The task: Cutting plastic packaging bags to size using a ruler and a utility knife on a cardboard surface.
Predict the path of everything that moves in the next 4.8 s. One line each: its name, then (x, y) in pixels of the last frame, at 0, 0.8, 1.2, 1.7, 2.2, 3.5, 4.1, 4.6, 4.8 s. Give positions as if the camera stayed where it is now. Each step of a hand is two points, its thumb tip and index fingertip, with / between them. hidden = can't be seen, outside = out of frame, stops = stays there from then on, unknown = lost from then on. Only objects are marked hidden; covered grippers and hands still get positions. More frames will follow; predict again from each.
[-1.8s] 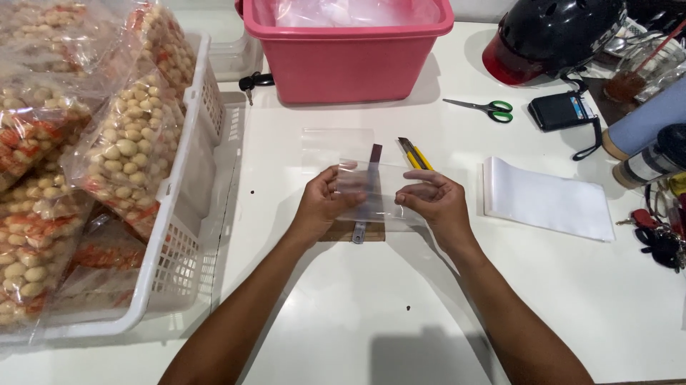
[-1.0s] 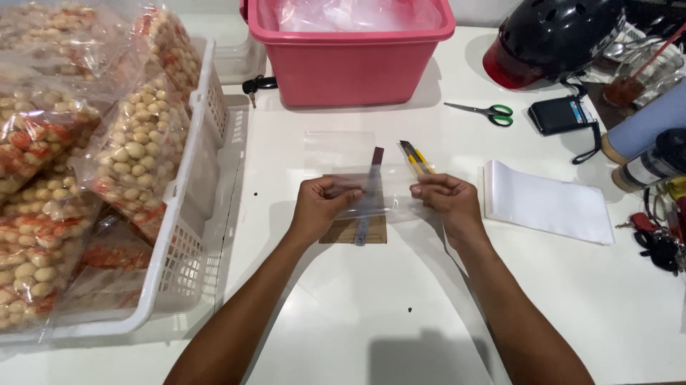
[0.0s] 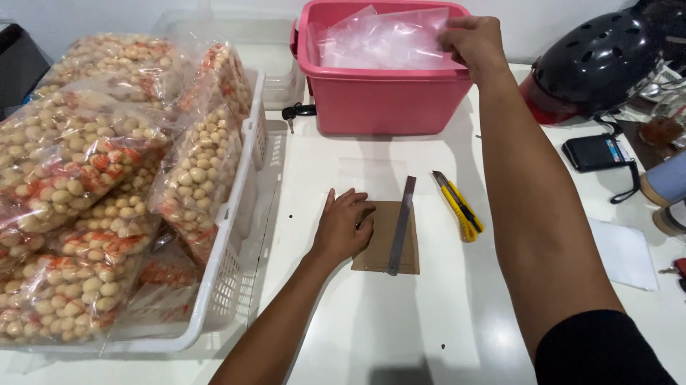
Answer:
steel ruler: (402, 225) (404, 264) (423, 346) (432, 352) stops
yellow utility knife: (458, 205) (458, 205) (458, 205) (455, 204) (392, 334) stops
folded stack of plastic tubing: (611, 253) (611, 253) (611, 253) (611, 253) (611, 253) (611, 253) (556, 246) (534, 243) (525, 240)
left hand: (368, 218)/(375, 208) (376, 224)/(379, 215) (378, 224)/(379, 214) (377, 224)/(377, 214) (376, 223)/(378, 214) (386, 241)/(380, 214) (368, 206)/(373, 204) (356, 205)/(367, 189) (349, 207)/(360, 182)
right hand: (438, 43)/(444, 25) (401, 292)/(394, 263) (423, 368)/(421, 358) (462, 219)/(468, 196) (413, 333)/(393, 320) (440, 242)/(448, 218) (402, 246)/(397, 234) (394, 254)/(380, 231) (412, 244)/(402, 223)

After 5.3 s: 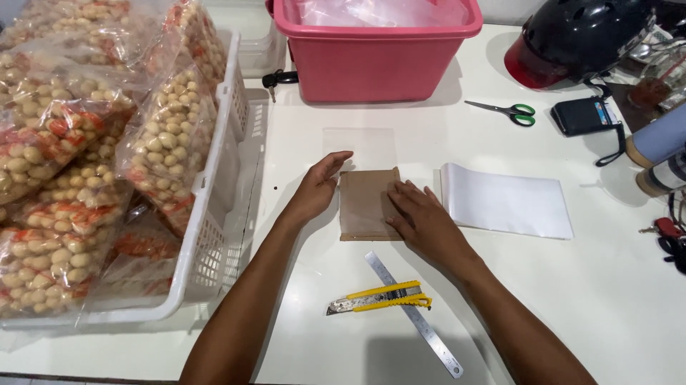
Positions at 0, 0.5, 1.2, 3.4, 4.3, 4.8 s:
folded stack of plastic tubing: (506, 202) (506, 202) (494, 201) (639, 220) (634, 228) (634, 228)
left hand: (330, 184)/(352, 153) (344, 247)/(326, 161) (342, 252)/(316, 158) (382, 219)/(385, 203) (381, 219)/(384, 199) (382, 220)/(382, 188)
right hand: (387, 216)/(386, 191) (387, 221)/(387, 196) (377, 219)/(373, 198) outside (527, 184)/(531, 156) (415, 172)/(388, 159)

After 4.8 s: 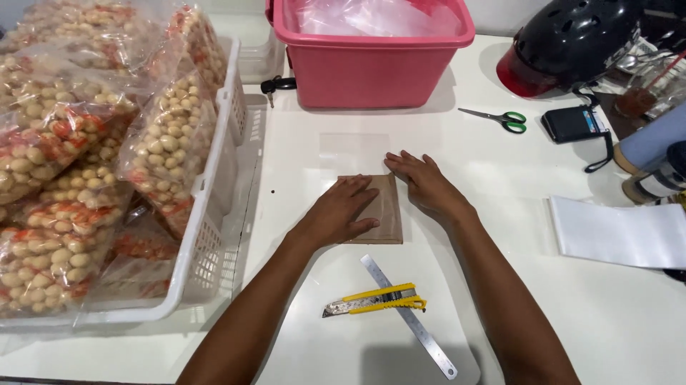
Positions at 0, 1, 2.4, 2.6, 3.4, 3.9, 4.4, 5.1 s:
left hand: (379, 224)/(379, 193) (378, 225)/(379, 192) (376, 221)/(378, 193) (378, 222)/(378, 192) (378, 222)/(379, 193) (384, 231)/(378, 185) (379, 246)/(377, 183) (369, 234)/(361, 166)
right hand: (411, 178)/(385, 165) (376, 256)/(375, 184) (387, 254)/(387, 178) (387, 253)/(388, 178) (397, 254)/(404, 166) (397, 250)/(402, 170) (399, 241)/(398, 186) (401, 239)/(397, 185)

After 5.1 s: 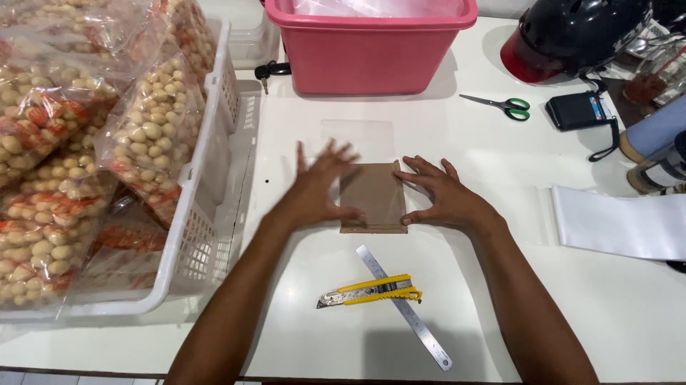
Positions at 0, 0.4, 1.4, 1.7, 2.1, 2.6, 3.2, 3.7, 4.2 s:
steel ruler: (403, 307) (403, 307) (403, 307) (403, 307) (403, 307) (405, 320) (441, 224) (394, 211) (392, 214)
yellow utility knife: (370, 292) (370, 292) (370, 292) (370, 294) (456, 262) (463, 267) stops
left hand: (365, 225)/(357, 154) (384, 223)/(387, 192) (388, 218)/(388, 187) (387, 218)/(390, 186) (387, 218)/(390, 188) (387, 218)/(388, 189) (390, 220)/(386, 171) (390, 215)/(385, 173) (394, 222)/(391, 186)
right hand: (398, 229)/(394, 174) (400, 228)/(394, 172) (405, 224)/(403, 183) (386, 309)/(377, 284) (471, 274)/(468, 253) (438, 384)/(420, 361) (473, 288)/(451, 253) (391, 260)/(387, 236) (378, 276)/(379, 239)

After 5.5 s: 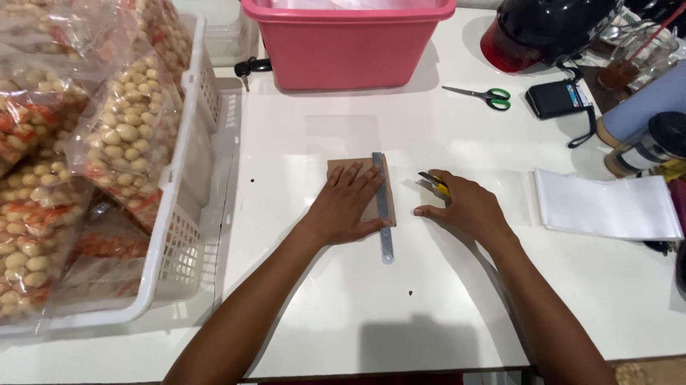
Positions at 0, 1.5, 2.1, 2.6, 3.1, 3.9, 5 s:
yellow utility knife: (444, 190) (425, 179) (400, 184) (401, 182) (402, 239) (398, 184) (415, 158)
right hand: (414, 210)/(431, 172) (436, 191)/(432, 162) (402, 187)/(401, 172) (402, 189)/(400, 174) (411, 246)/(402, 233) (399, 188)/(397, 175) (391, 177)/(420, 140)

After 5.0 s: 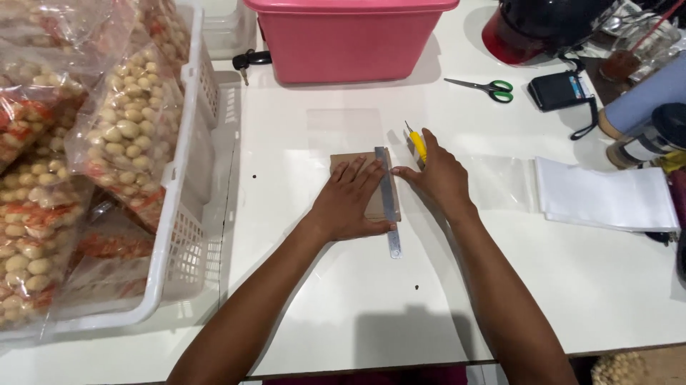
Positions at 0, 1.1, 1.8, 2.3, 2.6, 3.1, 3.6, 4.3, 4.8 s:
steel ruler: (388, 202) (387, 202) (388, 202) (386, 201) (386, 199) (382, 199) (366, 177) (371, 182) (374, 186)
yellow utility knife: (421, 152) (411, 173) (407, 192) (422, 160) (427, 158) (444, 158) (420, 160) (423, 169) (423, 169)
clear cut plastic bag: hidden hidden hidden hidden (333, 182) (333, 182) (329, 169) (346, 175) (376, 172)
left hand: (394, 227)/(382, 171) (393, 228)/(381, 170) (395, 227)/(381, 169) (394, 228)/(381, 169) (394, 224)/(378, 168) (393, 226)/(374, 160) (352, 199)/(357, 193) (366, 179)/(348, 161) (342, 158)/(341, 149)
right hand: (396, 171)/(424, 134) (411, 186)/(408, 159) (409, 195)/(404, 193) (395, 188)/(423, 147) (400, 196)/(430, 144) (429, 162)/(445, 146) (424, 162)/(427, 158) (379, 181)/(377, 184) (410, 153)/(412, 148)

